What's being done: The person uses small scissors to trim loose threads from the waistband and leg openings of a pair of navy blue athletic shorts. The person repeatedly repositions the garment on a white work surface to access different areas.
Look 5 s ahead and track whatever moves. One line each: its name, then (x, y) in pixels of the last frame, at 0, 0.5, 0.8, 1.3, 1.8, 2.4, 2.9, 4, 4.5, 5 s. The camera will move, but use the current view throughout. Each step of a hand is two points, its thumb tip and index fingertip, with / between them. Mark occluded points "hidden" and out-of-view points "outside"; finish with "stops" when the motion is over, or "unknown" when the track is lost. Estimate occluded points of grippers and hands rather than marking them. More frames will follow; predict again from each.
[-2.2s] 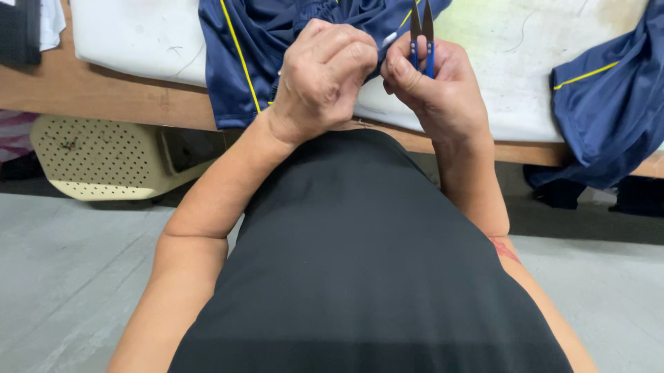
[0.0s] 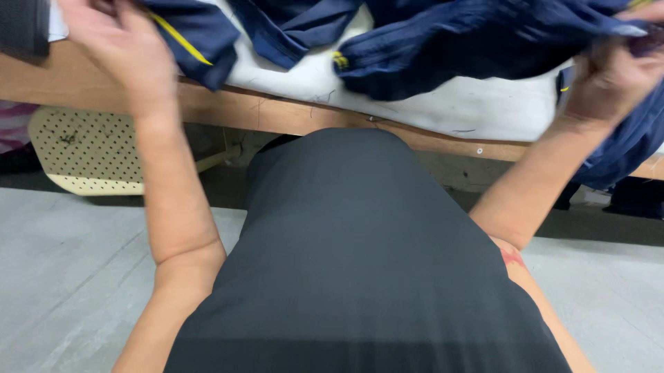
blue-handled thread snips: (635, 31) (582, 93) (561, 120) (518, 120) outside (465, 15) outside outside outside outside
navy athletic garment with yellow piping: (244, 31) (329, 19) hidden hidden hidden hidden hidden hidden hidden hidden
navy athletic garment with yellow piping: (477, 47) (483, 83) (477, 85) (451, 62) (380, 34) outside (433, 10) outside outside (447, 11)
left hand: (158, 16)/outside (271, 25)/outside unknown
right hand: (591, 17)/outside (580, 76)/(591, 73) (549, 108)/(552, 94) (508, 128)/(520, 108) outside (445, 6)/outside outside outside outside outside

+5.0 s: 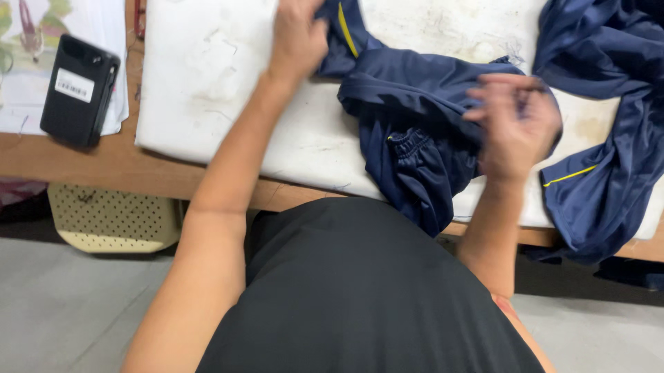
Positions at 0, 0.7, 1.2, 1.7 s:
blue-handled thread snips: (454, 72) (432, 36) (425, 64) (569, 99)
navy athletic garment with yellow piping: (425, 109) (407, 103) (406, 108) (411, 122)
left hand: (328, 25)/(330, 11) (266, 39)/(292, 51) (282, 82)/(298, 91) (291, 114)/(309, 103)
right hand: (495, 86)/(492, 80) (421, 22)/(402, 48) (410, 79)/(408, 85) (549, 87)/(554, 84)

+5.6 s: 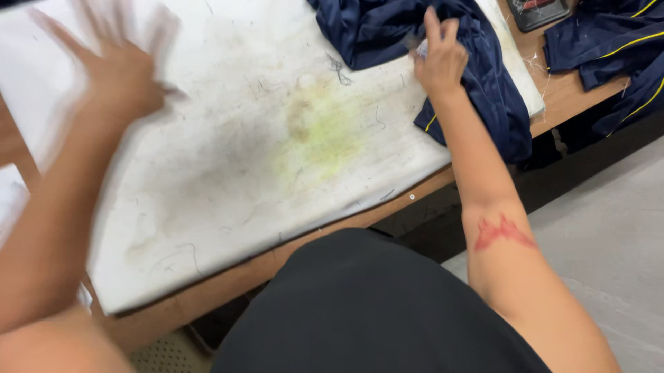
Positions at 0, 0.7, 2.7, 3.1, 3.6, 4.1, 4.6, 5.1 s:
blue-handled thread snips: hidden hidden (383, 55) (351, 212) (342, 154) (350, 140) (351, 177) (352, 181)
navy athletic garment with yellow stripes: (456, 57) (574, 97) (237, 167) (222, 208) (242, 218) (230, 236) (233, 244) (224, 249)
right hand: (411, 50)/(432, 10) (486, 167)/(485, 144) (356, 71)/(370, 69) (333, 215)/(338, 212) (330, 172)/(326, 173) (324, 150)/(322, 152) (326, 200)/(323, 185) (317, 209)/(314, 193)

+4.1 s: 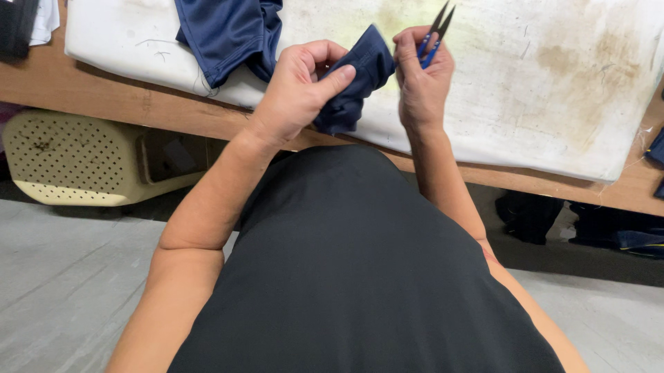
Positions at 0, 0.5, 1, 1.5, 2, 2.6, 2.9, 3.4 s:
blue-handled thread snips: (433, 39) (419, 62) (419, 64) (379, 51) (426, 30) (416, 92) (418, 89) (398, 74)
left hand: (356, 71)/(358, 71) (343, 89)/(355, 75) (347, 87)/(344, 65) (335, 98)/(328, 85) (337, 99)/(356, 64) (352, 104)/(380, 70) (350, 104)/(377, 69) (365, 99)/(372, 30)
right hand: (400, 32)/(396, 34) (376, 71)/(386, 51) (363, 73)/(374, 51) (353, 67)/(358, 70) (412, 39)/(403, 45) (382, 83)/(399, 92) (381, 81)/(400, 89) (382, 80)/(387, 59)

